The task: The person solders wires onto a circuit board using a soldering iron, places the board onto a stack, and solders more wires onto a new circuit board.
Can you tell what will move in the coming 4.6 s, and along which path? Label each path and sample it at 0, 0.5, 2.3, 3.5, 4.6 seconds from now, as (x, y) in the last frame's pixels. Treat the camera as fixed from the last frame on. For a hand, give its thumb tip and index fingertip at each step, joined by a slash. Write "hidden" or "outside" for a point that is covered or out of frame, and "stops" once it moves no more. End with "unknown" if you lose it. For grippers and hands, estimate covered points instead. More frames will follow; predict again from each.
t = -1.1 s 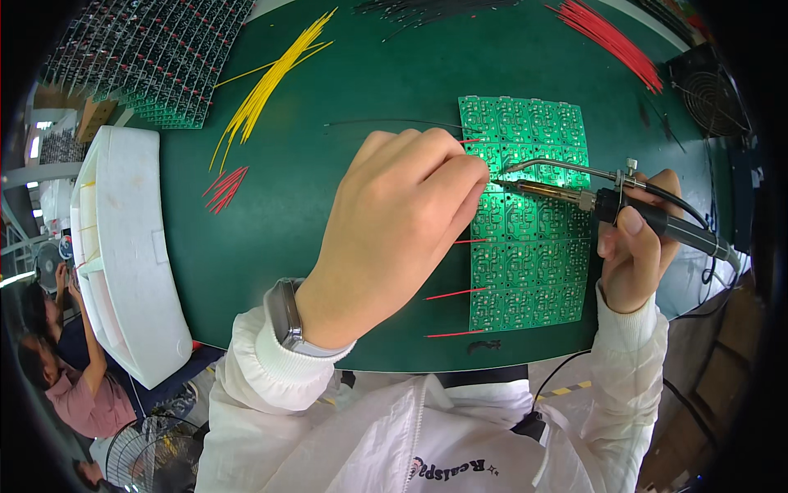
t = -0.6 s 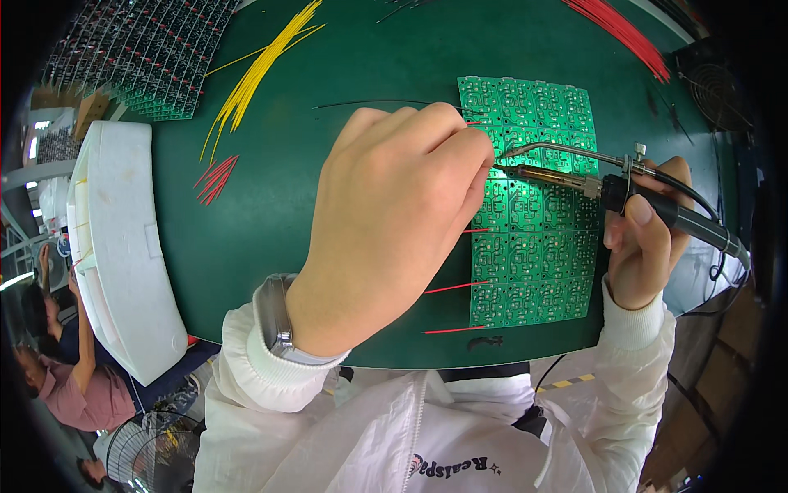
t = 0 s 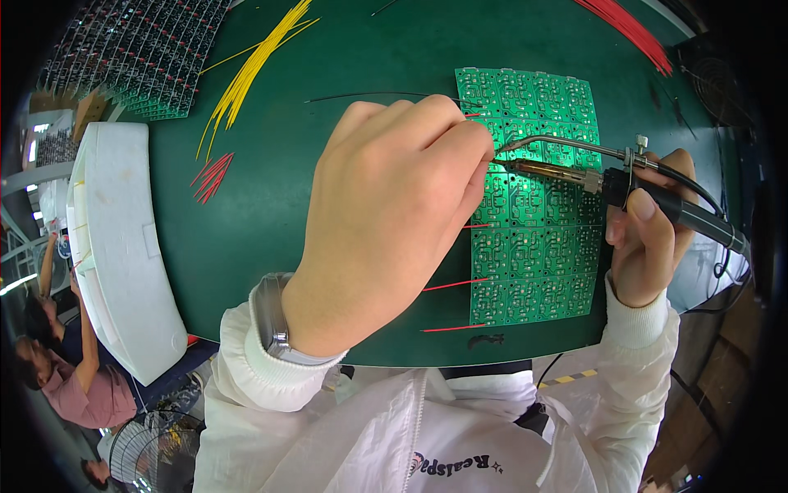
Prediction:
soldering iron with solder feed tube: (621, 189) (620, 191) (653, 185) (638, 187) (637, 187)
thin black wire: (494, 160) (493, 161) (460, 158) stops
left hand: (457, 166)/(471, 158) (457, 164)/(470, 157) (433, 119)/(442, 103) outside outside
right hand: (636, 189)/(641, 172) (634, 196)/(635, 174) (673, 198)/(666, 178) (655, 188)/(659, 184) (662, 191)/(666, 186)

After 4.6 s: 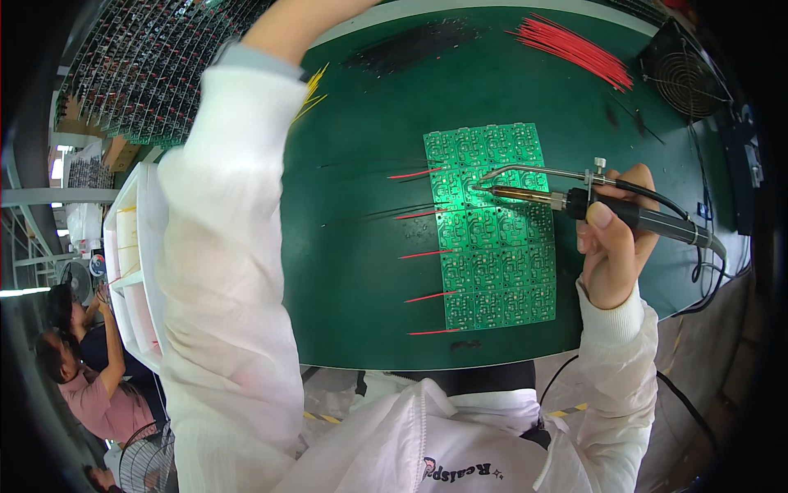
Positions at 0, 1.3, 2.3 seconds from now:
soldering iron with solder feed tube: (581, 205) (583, 250) (573, 252)
left hand: outside (440, 242)/(449, 234) unknown
right hand: (599, 203)/(612, 199) (593, 258)/(606, 234) (579, 263)/(601, 241)

